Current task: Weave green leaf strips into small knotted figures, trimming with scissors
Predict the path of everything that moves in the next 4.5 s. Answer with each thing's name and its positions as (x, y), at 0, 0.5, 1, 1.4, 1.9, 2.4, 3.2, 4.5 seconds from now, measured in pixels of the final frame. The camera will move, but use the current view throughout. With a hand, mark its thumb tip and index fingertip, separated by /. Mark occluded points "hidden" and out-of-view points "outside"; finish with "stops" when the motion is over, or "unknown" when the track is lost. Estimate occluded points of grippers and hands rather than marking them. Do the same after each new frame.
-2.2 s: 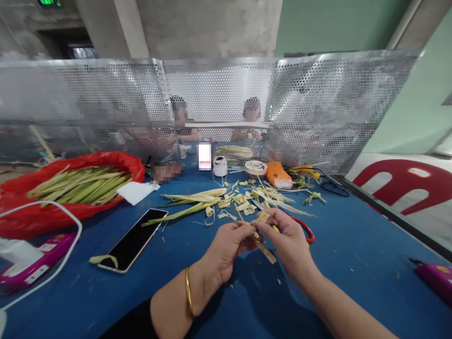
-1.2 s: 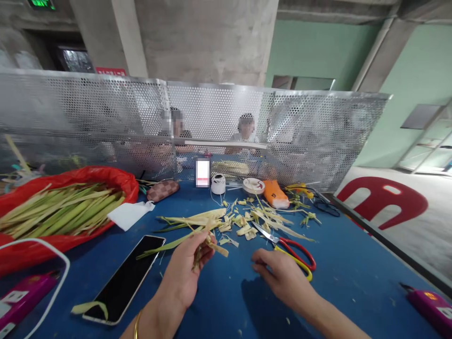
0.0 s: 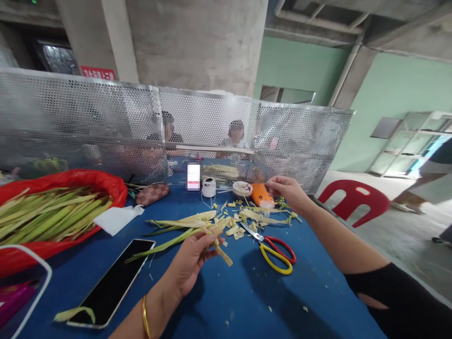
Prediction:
woven leaf figure: (216, 239) (237, 241) (177, 258) (236, 247) (221, 232) (211, 253) (208, 249) (212, 252)
red and yellow scissors: (270, 247) (270, 247) (270, 247) (270, 247) (270, 247) (271, 246) hidden (278, 253)
piece of white string: (258, 186) (257, 241) (235, 249) (248, 244) (239, 237) hidden hidden hidden
left hand: (218, 234)/(220, 233) (244, 239)/(241, 241) (178, 256)/(179, 252) (241, 247)/(240, 244) (221, 226)/(220, 227) (212, 246)/(214, 248) (209, 242)/(210, 244) (212, 244)/(213, 247)
right hand: (267, 183)/(270, 188) (242, 233)/(242, 237) (253, 232)/(253, 235) (243, 237)/(242, 241) (246, 232)/(243, 236) (283, 255)/(276, 246) unknown

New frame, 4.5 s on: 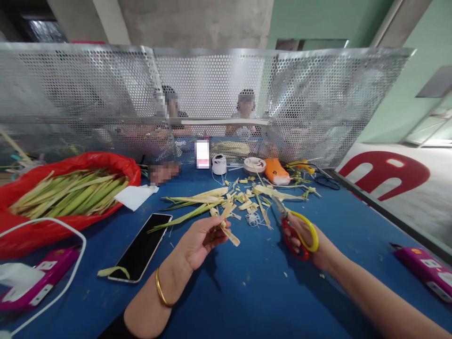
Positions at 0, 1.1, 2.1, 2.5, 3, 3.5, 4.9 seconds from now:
woven leaf figure: (225, 225) (235, 235) (237, 237) (232, 234) (239, 242) stops
red and yellow scissors: (293, 226) (293, 217) stops
left hand: (223, 218)/(225, 220) (236, 229)/(237, 234) (239, 231)/(239, 235) (232, 228)/(234, 231) (240, 236)/(243, 240) (240, 234)/(243, 238) (249, 244)/(242, 242)
right hand: (285, 215)/(287, 230) (241, 226)/(242, 233) (243, 240)/(244, 247) (245, 232)/(240, 225) (244, 236)/(244, 243) (246, 230)/(248, 235) (252, 238)/(247, 245)

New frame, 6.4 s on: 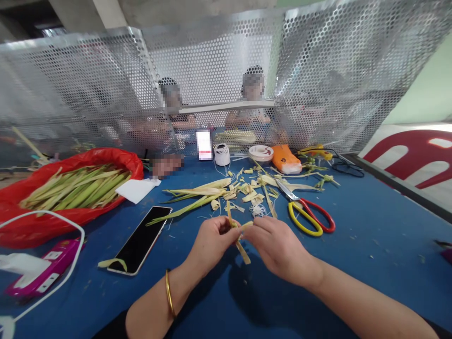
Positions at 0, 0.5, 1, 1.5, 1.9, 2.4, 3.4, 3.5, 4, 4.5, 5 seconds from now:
woven leaf figure: (238, 234) (250, 251) (243, 231) (235, 224) (244, 242) (250, 244) (238, 226) (238, 226) (237, 228) (248, 245) (250, 246)
piece of white string: hidden hidden hidden hidden hidden hidden (229, 244) (229, 244) (230, 245) (240, 242) (250, 240)
left hand: (245, 230)/(242, 230) (255, 253)/(255, 255) (246, 233)/(245, 232) (240, 225)/(240, 228) (250, 243)/(253, 241) (248, 251)/(250, 244) (244, 225)/(242, 226) (242, 224)/(241, 224) (241, 225)/(237, 224) (257, 252)/(247, 243) (258, 257)/(247, 248)
right hand: (253, 236)/(247, 246) (248, 232)/(256, 235) (243, 230)/(248, 237) (248, 248)/(245, 259) (253, 224)/(252, 236) (245, 227)/(253, 235) (247, 224)/(249, 239) (247, 226)/(249, 240) (245, 230)/(246, 245) (251, 223)/(257, 236) (250, 216)/(255, 225)

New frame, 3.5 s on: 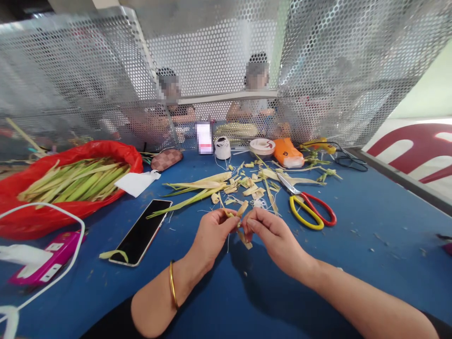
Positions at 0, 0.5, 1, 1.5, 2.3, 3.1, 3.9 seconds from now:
woven leaf figure: (238, 219) (238, 221) (248, 238) (250, 239) (252, 241) (238, 225) (237, 227)
piece of white string: (230, 237) (230, 238) (240, 235) (251, 233) hidden (238, 240) (238, 246)
left hand: (243, 217)/(241, 218) (241, 218)/(238, 217) (257, 245)/(247, 236) (258, 249)/(247, 240) (256, 250)/(251, 241) (242, 220)/(239, 218) (244, 219)/(242, 217)
right hand: (247, 219)/(249, 233) (245, 223)/(246, 238) (252, 216)/(258, 229) (250, 209)/(256, 219) (248, 224)/(255, 228) (249, 215)/(256, 224) (250, 213)/(256, 224)

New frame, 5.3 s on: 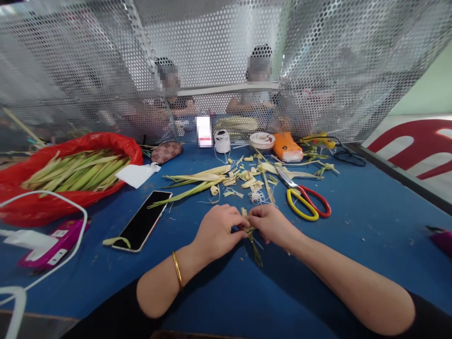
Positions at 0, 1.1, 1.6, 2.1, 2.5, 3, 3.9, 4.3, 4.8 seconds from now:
piece of white string: hidden (246, 228) (247, 226) (247, 223) (247, 221) (245, 220) (238, 219) (241, 219) (247, 218)
left hand: (250, 236)/(250, 231) (247, 217)/(244, 222) (246, 221)/(246, 224) (246, 227)/(249, 232) (246, 227)/(248, 226) (244, 210)/(242, 220) (245, 212)/(242, 219) (255, 219)/(247, 223) (253, 222)/(250, 224)
right hand: (248, 221)/(250, 228) (252, 230)/(250, 226) (248, 226)/(250, 233) (242, 220)/(245, 225) (245, 216)/(247, 221) (248, 214)/(250, 219) (247, 216)/(251, 221) (240, 218)/(244, 224) (246, 210)/(243, 206)

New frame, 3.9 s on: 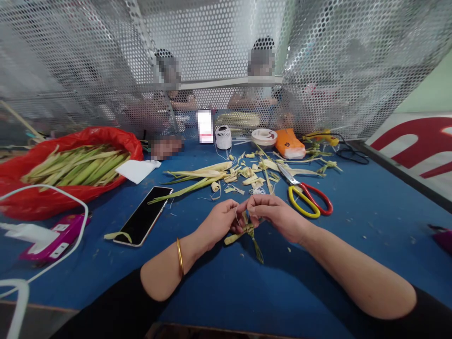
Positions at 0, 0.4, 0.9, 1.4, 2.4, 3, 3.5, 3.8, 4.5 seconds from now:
piece of white string: (239, 216) (242, 215) (248, 214) (244, 211) (246, 215) (246, 215) (247, 214) (246, 216) (249, 206)
left hand: (246, 208)/(243, 215) (256, 215)/(248, 220) (255, 219)/(251, 220) (249, 216)/(247, 217) (238, 219)/(245, 219) (241, 214)/(243, 217) (241, 216)/(243, 219) stops
right hand: (248, 212)/(253, 217) (242, 214)/(245, 220) (247, 206)/(244, 203) (249, 210)/(251, 215) (251, 213)/(244, 212) (252, 217)/(245, 216) (251, 211)/(248, 210) (251, 214)/(251, 216) (249, 203)/(250, 208)

